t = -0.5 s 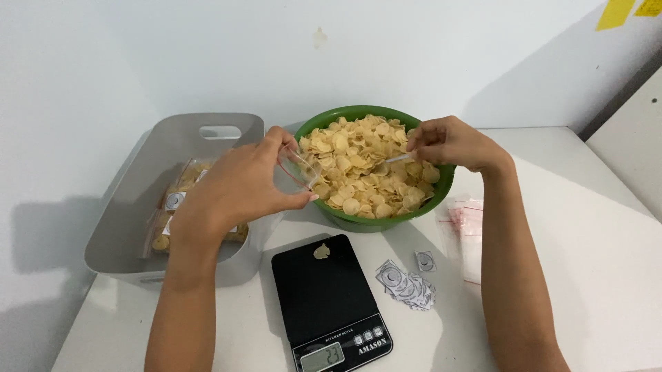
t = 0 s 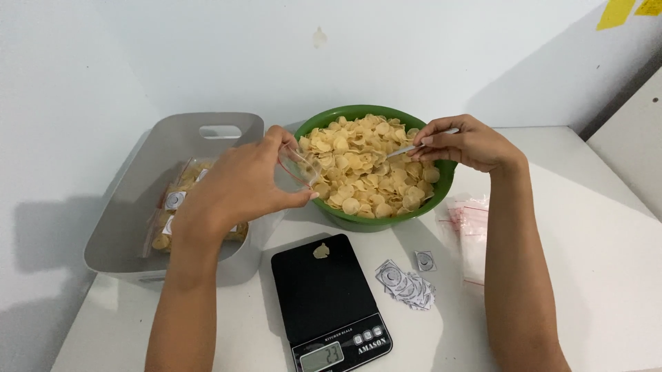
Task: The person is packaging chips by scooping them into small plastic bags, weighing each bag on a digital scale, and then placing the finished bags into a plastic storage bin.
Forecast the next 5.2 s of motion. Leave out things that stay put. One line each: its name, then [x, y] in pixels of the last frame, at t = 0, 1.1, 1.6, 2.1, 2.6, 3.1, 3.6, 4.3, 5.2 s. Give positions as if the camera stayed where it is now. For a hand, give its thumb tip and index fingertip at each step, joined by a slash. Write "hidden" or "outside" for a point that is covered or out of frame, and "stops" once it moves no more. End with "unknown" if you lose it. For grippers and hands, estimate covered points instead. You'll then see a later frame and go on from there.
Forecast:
metal spoon: [403, 151] [395, 149] [388, 156] [411, 113] [407, 101] [405, 104] [422, 119] [388, 140] [379, 150]
clear zip bag with red seal: [299, 173] [327, 148] [303, 153] [345, 139] [353, 135] [353, 134] [300, 146] [242, 191] [249, 195]
left hand: [310, 198]/[293, 155] [351, 165]/[317, 124] [329, 162]/[290, 104] [371, 154]/[313, 76] [375, 141]/[305, 86] [373, 140]/[305, 83] [333, 125]/[245, 46] [274, 176]/[230, 98] [281, 178]/[237, 100]
right hand: [426, 143]/[415, 144] [427, 137]/[417, 140] [415, 145]/[402, 148] [446, 103]/[437, 107] [449, 97]/[436, 104] [437, 99]/[427, 108] [459, 75]/[444, 104] [401, 104]/[402, 127] [387, 131]/[381, 145]

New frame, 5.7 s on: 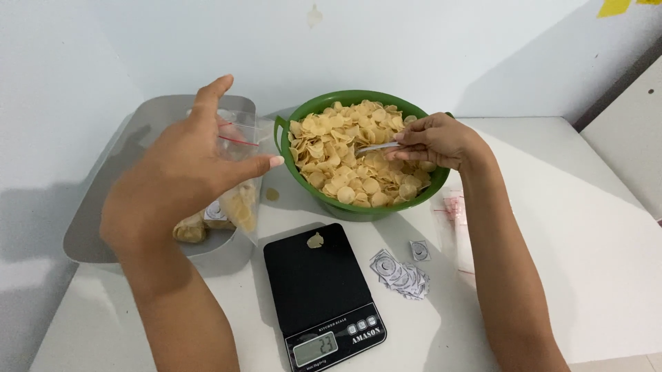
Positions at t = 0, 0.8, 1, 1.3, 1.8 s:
metal spoon: [379, 147] [384, 137] [387, 129] [401, 114] [425, 92]
clear zip bag with red seal: [239, 178] [245, 176] [254, 161] [297, 116] [366, 117]
left hand: [273, 160]/[227, 78] [278, 158]/[231, 78] [286, 143]/[230, 61] [334, 87]/[237, 8] [387, 121]/[327, 60]
right hand: [400, 135]/[396, 143] [412, 129]/[405, 131] [417, 121]/[408, 124] [431, 106]/[426, 111] [458, 87]/[448, 93]

